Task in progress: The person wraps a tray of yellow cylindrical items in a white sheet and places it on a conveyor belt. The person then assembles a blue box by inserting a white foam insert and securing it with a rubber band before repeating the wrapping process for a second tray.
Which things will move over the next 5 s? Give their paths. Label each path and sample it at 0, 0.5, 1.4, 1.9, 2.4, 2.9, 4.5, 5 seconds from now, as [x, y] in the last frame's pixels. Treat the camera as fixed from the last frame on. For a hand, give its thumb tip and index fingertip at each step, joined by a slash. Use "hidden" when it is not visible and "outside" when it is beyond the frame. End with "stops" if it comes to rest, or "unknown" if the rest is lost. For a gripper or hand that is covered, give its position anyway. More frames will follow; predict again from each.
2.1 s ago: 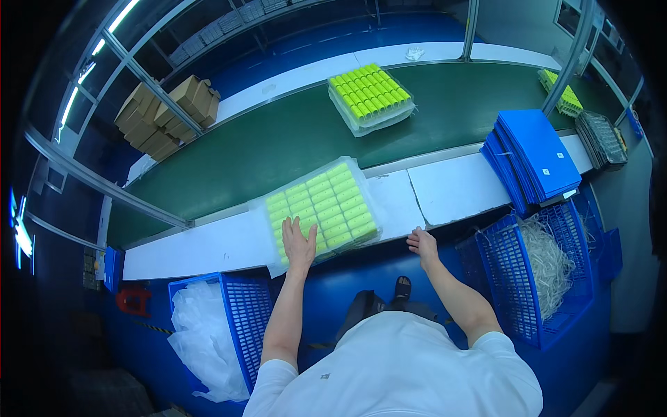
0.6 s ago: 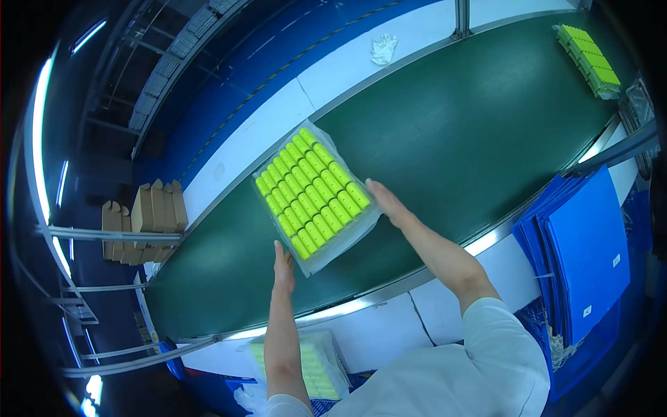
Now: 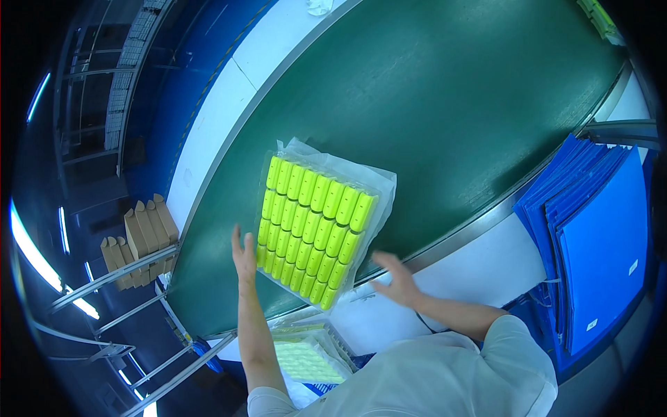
stack of yellow item trays: [316, 227] [310, 240] [301, 239] [299, 246] [288, 264] [292, 268] [292, 254] [297, 256]
left hand: [249, 237]/[242, 231] [294, 287]/[306, 268] [285, 277]/[296, 258] [274, 270]/[295, 252] [254, 281]/[271, 263] [247, 285]/[265, 264] [266, 292]/[273, 278] [262, 318]/[270, 295]
right hand: [371, 285]/[374, 255] [364, 196]/[352, 182] [313, 172]/[331, 169] [366, 175]/[357, 180] [362, 197]/[350, 196] [356, 195]/[345, 197] [347, 218]/[351, 188] [373, 209]/[357, 195]

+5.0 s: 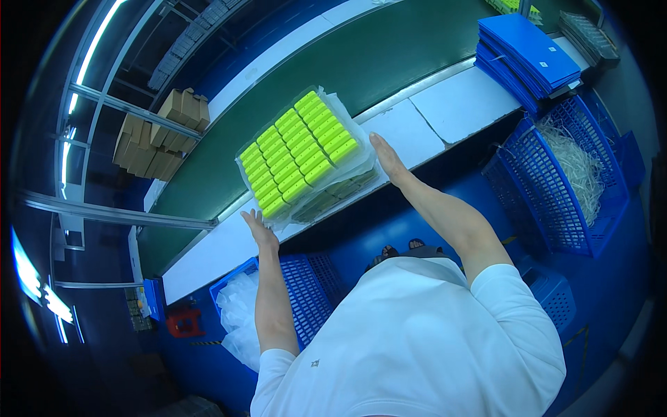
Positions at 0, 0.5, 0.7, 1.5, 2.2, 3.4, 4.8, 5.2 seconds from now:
sheet-covered stack of yellow item trays: [336, 195] [336, 195] [336, 195] [336, 195] [344, 195] [357, 180] stops
white foam sheet: hidden hidden hidden hidden hidden [256, 338] [262, 159] [284, 155]
left hand: [243, 211]/[257, 205] [253, 205]/[271, 198] [252, 206]/[269, 200] [276, 201]/[273, 195] [278, 210]/[295, 203] [239, 352]/[241, 358] [279, 162]/[262, 148] [309, 163]/[288, 150]
right hand: [368, 135]/[361, 134] [360, 140]/[360, 141] [366, 139]/[363, 141] [362, 138]/[356, 140] [382, 153]/[381, 157] [345, 248]/[353, 246] [328, 139]/[331, 130] [357, 119]/[360, 106]

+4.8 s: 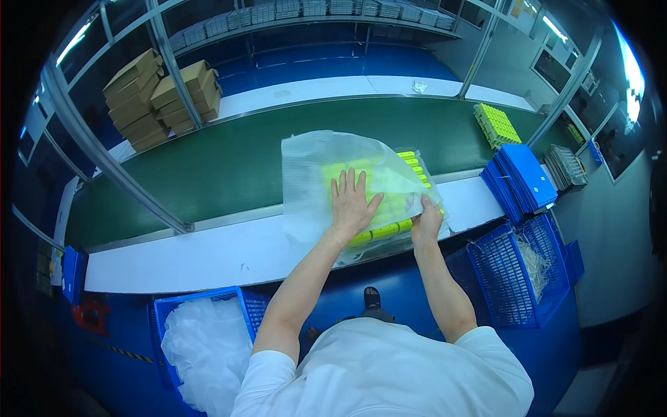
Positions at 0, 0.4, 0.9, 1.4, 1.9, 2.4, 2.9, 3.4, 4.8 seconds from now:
stack of yellow item trays: [382, 201] [382, 201] [382, 201] [382, 201] [384, 196] [382, 201] [385, 202] [404, 177] [404, 177]
single tray of yellow items: [498, 125] [498, 125] [498, 125] [498, 125] [498, 125] [498, 125] [498, 125] [499, 125] [434, 116]
white foam sheet: [349, 186] [378, 193] [385, 195] [384, 195] [390, 192] [388, 198] [390, 198] [407, 171] [407, 171]
left hand: [380, 199]/[360, 176] [385, 209]/[365, 189] [394, 206]/[375, 184] [360, 221]/[333, 202] [365, 192]/[343, 172] [347, 198]/[327, 180] [342, 200]/[324, 180] [418, 125]/[397, 107] [402, 110]/[395, 124]
right hand: [423, 199]/[422, 192] [452, 194]/[452, 185] [402, 203]/[402, 184] [405, 202]/[409, 180] [401, 204]/[400, 183] [406, 189]/[405, 173] [409, 187]/[406, 172] [496, 112]/[496, 115] [460, 116]/[456, 127]

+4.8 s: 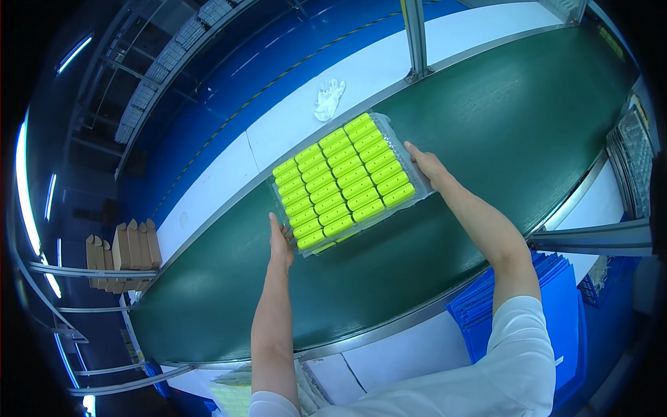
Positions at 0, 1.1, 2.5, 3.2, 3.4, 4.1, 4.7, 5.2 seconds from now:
sheet-covered stack of yellow item trays: [315, 388] [315, 388] [315, 388] [304, 397] [321, 390] [313, 370] [304, 364] [308, 361]
stack of yellow item trays: [245, 396] [245, 396] [245, 396] [289, 416] [302, 415] [282, 389] [278, 388] [289, 389]
single tray of yellow items: [344, 182] [300, 205] outside outside outside [249, 401] [247, 399] [256, 404]
left hand: [275, 216]/[288, 223] [243, 232]/[248, 231] [214, 398]/[217, 394] [242, 407]/[250, 398] outside/[284, 407] [225, 414]/[236, 404] [231, 416]/[239, 406] [236, 416]/[244, 405]
right hand: [407, 144]/[410, 160] [385, 153]/[386, 151] [303, 410]/[304, 398] outside/[323, 406] [312, 402]/[321, 384] outside [311, 392]/[316, 372] [311, 390]/[319, 367]

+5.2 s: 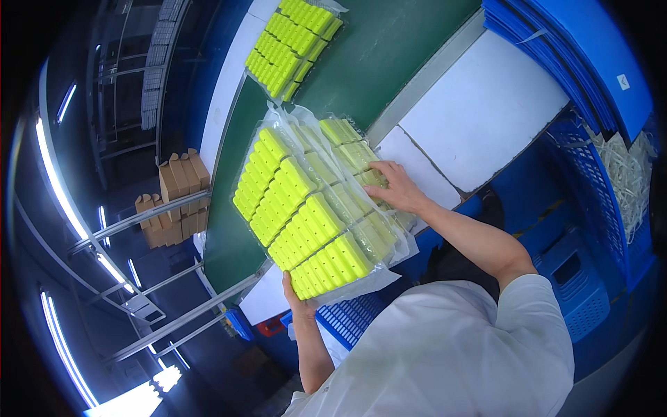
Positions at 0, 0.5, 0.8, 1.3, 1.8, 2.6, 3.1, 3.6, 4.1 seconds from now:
sheet-covered stack of yellow item trays: [360, 165] hidden hidden hidden [411, 181] stops
stack of yellow item trays: [339, 198] hidden hidden hidden [391, 184] stops
single tray of yellow items: [294, 219] [316, 204] [306, 221] [341, 233] [345, 223] stops
white foam sheet: hidden hidden hidden hidden hidden [307, 363] [304, 340] [320, 381] [339, 387]
left hand: [285, 272]/[297, 257] [291, 245]/[308, 227] [334, 221]/[355, 208] [361, 232]/[381, 215] [353, 301]/[354, 296] [322, 354]/[318, 355] [325, 347]/[325, 344] [291, 367]/[313, 342] [281, 344]/[289, 338]
right hand: [366, 191]/[373, 165] [399, 171]/[403, 156] [408, 197]/[397, 192] [456, 193]/[441, 196] [489, 210]/[492, 213] [320, 348]/[323, 344] [316, 334]/[315, 327] [348, 366]/[340, 358] [418, 347]/[419, 331]

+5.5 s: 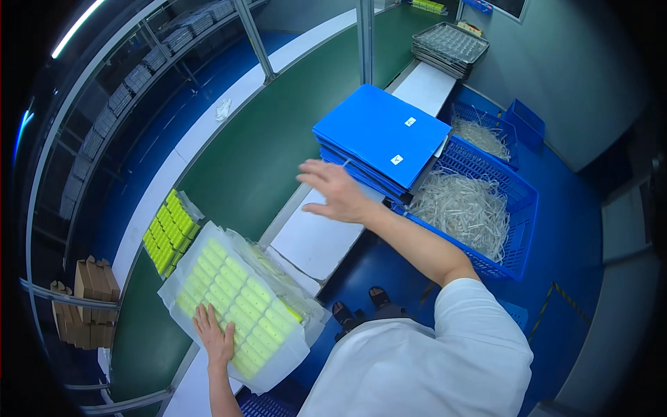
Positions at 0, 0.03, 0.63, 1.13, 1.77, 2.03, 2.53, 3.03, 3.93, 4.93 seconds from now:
sheet-covered stack of yellow item trays: [292, 289] [292, 289] [292, 289] hidden hidden hidden hidden hidden [296, 309] [270, 275]
stack of yellow item trays: [271, 287] [271, 287] [271, 287] hidden hidden hidden hidden hidden [282, 308] [243, 281]
white foam sheet: [236, 308] [236, 305] [236, 305] [236, 305] [236, 305] [236, 305] [236, 305] [292, 335] [279, 308] [248, 346]
blue plastic board with labels: [381, 133] [381, 133] [401, 149] [262, 214] [249, 286] [250, 282] [248, 269] [240, 284] [233, 265] [207, 295]
left hand: [232, 324]/[208, 306] [232, 324]/[208, 305] [229, 320]/[205, 302] [241, 299]/[216, 284] [218, 305]/[207, 293] [219, 301]/[205, 290] [222, 322]/[230, 307] [243, 347]/[249, 329] [236, 345]/[239, 328] [357, 361]/[346, 361]
right hand: [293, 218]/[286, 188] [327, 203]/[325, 169] [443, 181]/[433, 170] [328, 259]/[300, 256] [286, 349]/[264, 335] [285, 340]/[267, 331] [311, 257]/[307, 248] [330, 266]/[319, 262] [313, 243]/[308, 241] [448, 212]/[447, 212]

